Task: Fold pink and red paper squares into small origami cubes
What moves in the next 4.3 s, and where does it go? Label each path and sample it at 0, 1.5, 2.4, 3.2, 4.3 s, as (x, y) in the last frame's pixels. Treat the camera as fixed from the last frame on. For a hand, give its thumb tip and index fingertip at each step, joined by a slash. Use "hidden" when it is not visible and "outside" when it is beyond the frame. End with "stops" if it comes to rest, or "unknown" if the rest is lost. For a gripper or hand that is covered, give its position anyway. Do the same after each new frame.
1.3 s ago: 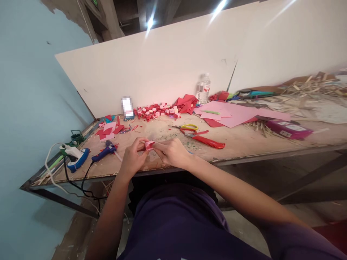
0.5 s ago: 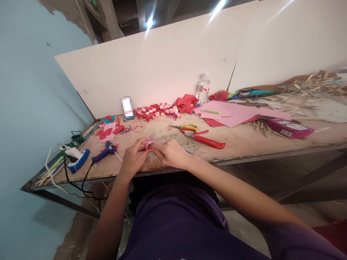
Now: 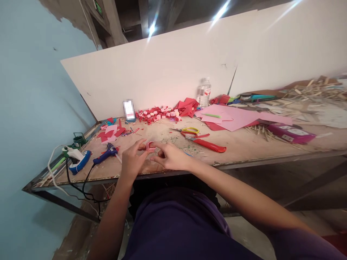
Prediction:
left hand: (150, 148)/(147, 140) (147, 148)/(145, 144) (150, 152)/(147, 148) (151, 154)/(151, 147) (152, 153)/(148, 145)
right hand: (153, 159)/(148, 149) (155, 151)/(154, 150) (146, 152)/(155, 159) (154, 150)/(155, 156) (157, 152)/(154, 151)

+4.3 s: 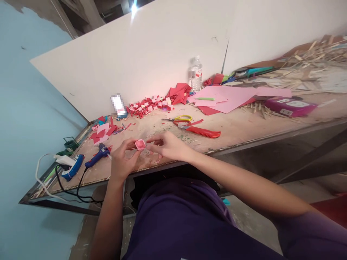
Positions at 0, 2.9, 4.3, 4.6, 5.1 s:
small pink origami cube: (140, 144) (89, 128) (89, 128) (89, 128) hidden
folded red paper square: hidden (153, 99) (143, 113) (143, 116) (144, 117)
left hand: (142, 148)/(137, 141) (139, 210)/(136, 215) (134, 109)/(141, 120) (141, 114)/(141, 125) (142, 118)/(141, 126)
right hand: (146, 147)/(144, 146) (153, 97)/(157, 97) (141, 111)/(146, 117) (143, 114)/(148, 121) (143, 117)/(147, 123)

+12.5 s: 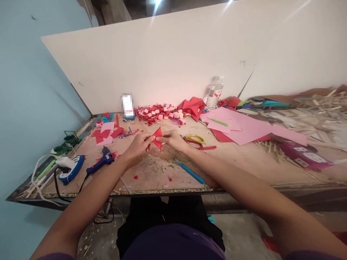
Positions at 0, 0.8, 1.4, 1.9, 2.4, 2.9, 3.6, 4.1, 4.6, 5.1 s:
folded red paper square: (158, 138) (159, 142) (159, 142) (156, 135) (154, 132) stops
left hand: (155, 136)/(150, 145) (156, 139)/(148, 144) (156, 140)/(146, 144) (153, 133)/(147, 142) (151, 131)/(145, 140) (149, 128)/(142, 138) (149, 128)/(143, 137) (153, 133)/(146, 142) (156, 137)/(151, 141) (148, 135)/(147, 138)
right hand: (155, 138)/(154, 139) (159, 132)/(160, 137) (164, 127)/(162, 130) (153, 135)/(151, 143) (152, 138)/(153, 145) (152, 140)/(154, 147) (154, 137)/(157, 144) (158, 139)/(152, 132) (152, 144)/(149, 136) (153, 140)/(152, 138)

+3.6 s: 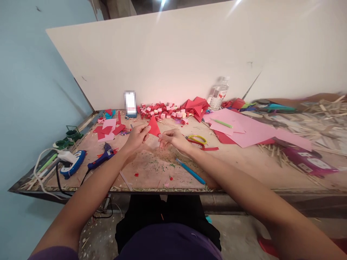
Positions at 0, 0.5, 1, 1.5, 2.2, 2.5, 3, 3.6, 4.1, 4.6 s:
folded red paper square: (154, 128) (156, 131) (156, 129) (156, 129) (159, 130) (159, 131) (159, 133) (158, 134) (156, 137) (157, 140)
left hand: (151, 126)/(145, 135) (156, 131)/(148, 140) (158, 135)/(153, 140) (151, 133)/(150, 136) (152, 133)/(149, 138) (151, 133)/(148, 138) (155, 133)/(155, 135) (153, 130)/(155, 130) (150, 128)/(150, 131) (155, 132)/(154, 132)
right hand: (156, 135)/(159, 142) (160, 138)/(154, 130) (154, 143)/(151, 135) (155, 138)/(154, 136) (159, 135)/(157, 132) (159, 135)/(158, 133) (159, 134)/(157, 133) (161, 135)/(158, 132) (165, 133)/(160, 132) (158, 137)/(158, 140)

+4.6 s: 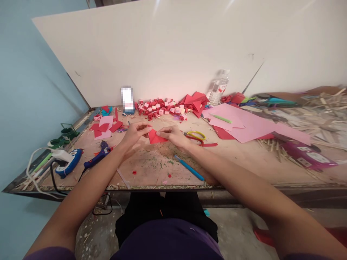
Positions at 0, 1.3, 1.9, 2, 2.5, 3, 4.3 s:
folded red paper square: (156, 136) (153, 129) (151, 127) (152, 127) (157, 129) (157, 128) (156, 130)
left hand: (153, 128)/(152, 129) (155, 132)/(152, 138) (155, 128)/(149, 137) (156, 130)/(151, 137) (152, 132)/(153, 124) (156, 133)/(157, 133) (156, 129)/(152, 131)
right hand: (156, 134)/(156, 137) (156, 129)/(158, 134) (155, 135)/(153, 122) (155, 135)/(152, 124) (161, 130)/(158, 129) stops

